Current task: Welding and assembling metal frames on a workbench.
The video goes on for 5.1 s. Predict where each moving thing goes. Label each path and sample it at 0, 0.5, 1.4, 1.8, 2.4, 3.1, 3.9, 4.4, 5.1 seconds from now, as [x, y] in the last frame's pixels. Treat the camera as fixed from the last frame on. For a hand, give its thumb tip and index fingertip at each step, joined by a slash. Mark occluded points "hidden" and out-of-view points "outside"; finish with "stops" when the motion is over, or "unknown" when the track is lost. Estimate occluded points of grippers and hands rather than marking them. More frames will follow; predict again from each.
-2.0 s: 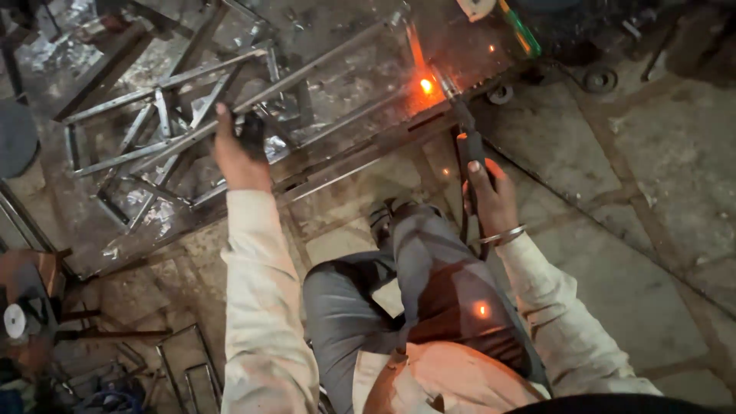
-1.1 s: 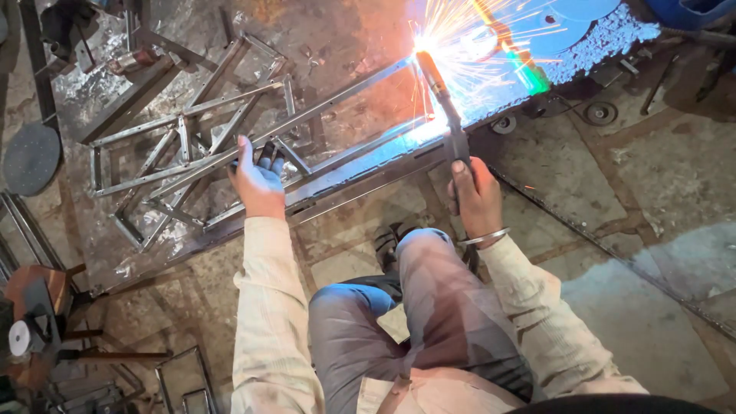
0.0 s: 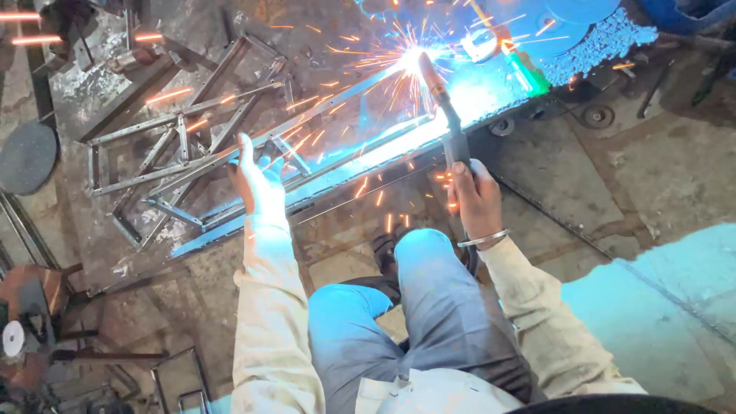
rectangular metal frame with crossbar: [290, 153] [288, 152] [290, 151] [291, 149] [295, 150] [290, 156] [333, 192] [341, 203] [342, 208]
welding torch: [457, 140] [454, 142] [451, 141] [470, 149] [466, 156] [495, 181] [451, 183] [447, 175] [442, 178]
left hand: [240, 135]/[235, 143] [238, 136]/[232, 143] [243, 134]/[235, 137] [243, 135]/[240, 134] [251, 136]/[251, 138] [261, 157]/[260, 146] [355, 208]/[344, 198] [361, 231]/[350, 224] [365, 240]/[353, 231]
right hand: [459, 164]/[454, 181] [455, 163]/[453, 181] [453, 165]/[446, 174] [473, 170]/[465, 174] [469, 176]/[465, 186] [502, 194]/[493, 203] [457, 207]/[468, 209] [448, 194]/[469, 201] [446, 194]/[459, 193]

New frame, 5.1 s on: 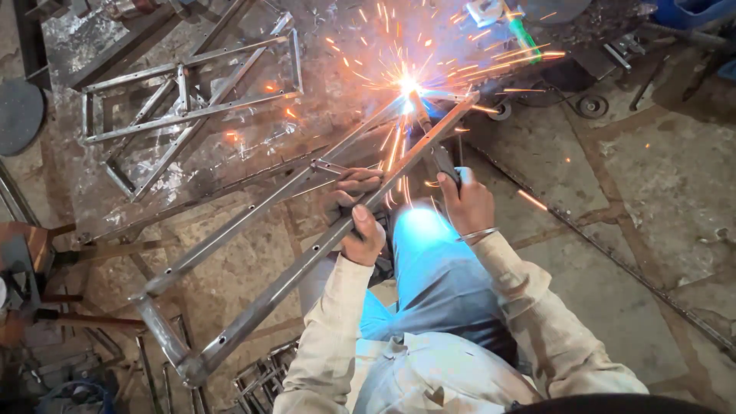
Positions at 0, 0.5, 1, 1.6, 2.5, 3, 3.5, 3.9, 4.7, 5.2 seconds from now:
rectangular metal frame with crossbar: [344, 175] [342, 172] [340, 173] [341, 171] [336, 175] [300, 83] [290, 131] [313, 134] [315, 139] [319, 120]
welding torch: [438, 159] [440, 158] [442, 158] [439, 158] [453, 163] [461, 170] [466, 174] [467, 173] [457, 180] [453, 178]
left hand: [366, 207]/[352, 199] [358, 197]/[354, 190] [354, 197]/[346, 191] [353, 195]/[348, 188] [339, 205]/[330, 196] [350, 43]/[345, 52] [259, 98]/[265, 104] [293, 94]/[289, 114] [332, 168]/[295, 151] [269, 171]/[285, 169]
right hand: [442, 174]/[453, 174] [443, 175]/[455, 176] [443, 175]/[457, 179] [444, 176]/[456, 176] [454, 184]/[466, 188] [466, 187]/[468, 203] [471, 192]/[470, 200] [474, 193]/[473, 201] [460, 192]/[468, 207] [456, 192]/[467, 212]

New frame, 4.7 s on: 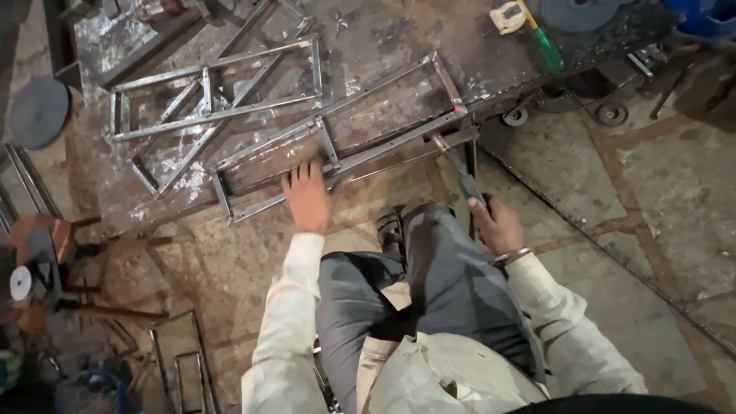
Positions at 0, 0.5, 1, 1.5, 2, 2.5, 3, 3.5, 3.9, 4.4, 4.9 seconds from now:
rectangular metal frame with crossbar: [329, 143] [333, 125] [317, 130] [367, 169] [377, 179] [377, 177] [378, 177] [374, 177] stops
welding torch: [469, 186] [465, 184] [469, 180] [468, 174] [463, 160] [461, 159] [460, 160] stops
left hand: [345, 171]/[309, 154] [284, 173]/[299, 171] [246, 158]/[266, 154] [330, 218]/[350, 236] [349, 235]/[363, 255] [344, 234]/[360, 252] [344, 233]/[361, 251] [340, 231]/[358, 251] [339, 230]/[357, 248] [329, 227]/[350, 249] [330, 229]/[351, 250]
right hand: [472, 198]/[480, 214] [468, 198]/[479, 218] [474, 197]/[480, 215] [470, 192]/[481, 194] [462, 177]/[476, 180] [458, 176]/[468, 176] stops

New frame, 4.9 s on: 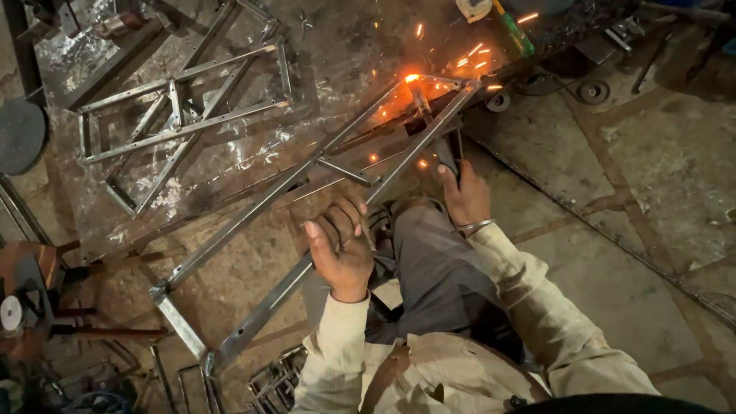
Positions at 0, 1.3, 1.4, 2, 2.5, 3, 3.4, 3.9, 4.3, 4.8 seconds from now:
rectangular metal frame with crossbar: [345, 171] [290, 133] [288, 132] [298, 77] [236, 107] [315, 183] [331, 187] [266, 129] [267, 150] [283, 68]
welding torch: [443, 151] [462, 168] [462, 165] [470, 159] [462, 164] [431, 159] [430, 158] [436, 181] [434, 196] [444, 189]
left hand: [308, 228]/[333, 246] [216, 134]/[236, 127] [254, 137]/[257, 139] [300, 32]/[281, 40] [168, 112]/[195, 106] [216, 203]/[254, 209] [232, 207]/[268, 212] [195, 154]/[193, 138] [190, 156]/[184, 138] [237, 38]/[223, 37]
right hand: [441, 167]/[455, 165] [465, 185]/[469, 196] [462, 183]/[469, 197] [474, 178]/[474, 184] [466, 186]/[468, 180] [434, 178]/[457, 186] [431, 176]/[453, 177] [442, 196]/[462, 205] [440, 212]/[454, 212] [452, 208]/[470, 217]

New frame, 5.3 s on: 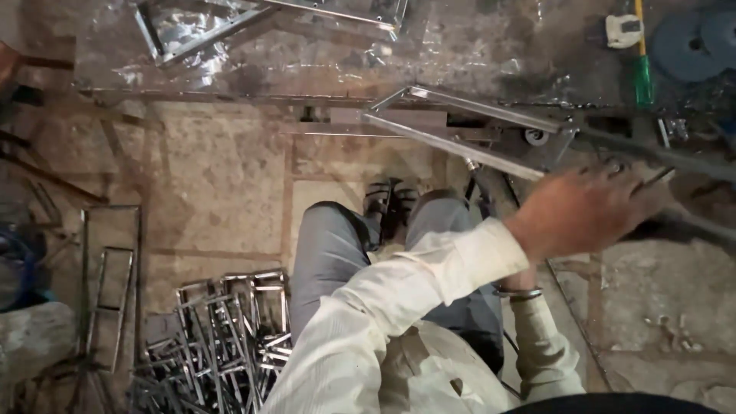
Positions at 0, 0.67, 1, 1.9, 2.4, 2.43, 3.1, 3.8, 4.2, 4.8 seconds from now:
rectangular metal frame with crossbar: [559, 152] [566, 173] stops
welding torch: [485, 207] [464, 187] [458, 179] [458, 183] stops
left hand: [643, 207]/[663, 182] [645, 247]/[657, 225] [656, 248]/[658, 229] [643, 248]/[660, 232] [652, 246]/[659, 228] [653, 248]/[659, 229] [643, 248]/[664, 230] [648, 244]/[660, 229] [655, 242]/[662, 224] [647, 245]/[663, 231]
right hand: [490, 231]/[495, 218] [466, 206]/[482, 191] [459, 199]/[477, 198] [456, 201]/[474, 194] [457, 205]/[481, 189] [458, 205]/[481, 191] [456, 205]/[476, 183] [457, 204]/[475, 191] stops

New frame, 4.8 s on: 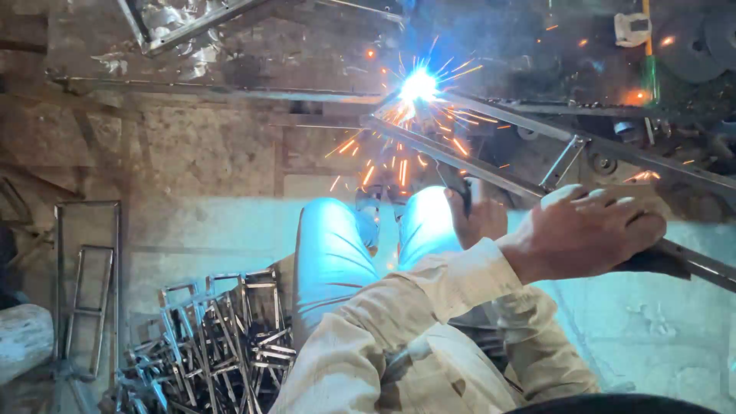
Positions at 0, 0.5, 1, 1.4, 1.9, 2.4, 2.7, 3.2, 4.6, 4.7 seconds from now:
rectangular metal frame with crossbar: [563, 164] [565, 163] [556, 135] [475, 9] [360, 43] [388, 135] [388, 137] [401, 144] [401, 139] [397, 138]
welding torch: [451, 176] [455, 175] [460, 189] [466, 179] [468, 168] [472, 159] [475, 158] [475, 156] [474, 163] [476, 173]
left hand: [636, 239]/[652, 226] [639, 230]/[654, 217] [636, 188]/[654, 159] outside outside/[307, 15] [272, 92]/[308, 117] [272, 95]/[309, 120] [286, 105]/[317, 126] [284, 96]/[317, 124] [279, 94]/[314, 121]
right hand: [449, 191]/[466, 181] [449, 191]/[467, 175] [457, 199]/[471, 186] [465, 197]/[476, 192] [465, 186]/[477, 195] [470, 177]/[483, 182] [472, 174]/[487, 181] [470, 174]/[486, 174] [469, 183]/[485, 183] [473, 190]/[484, 189]

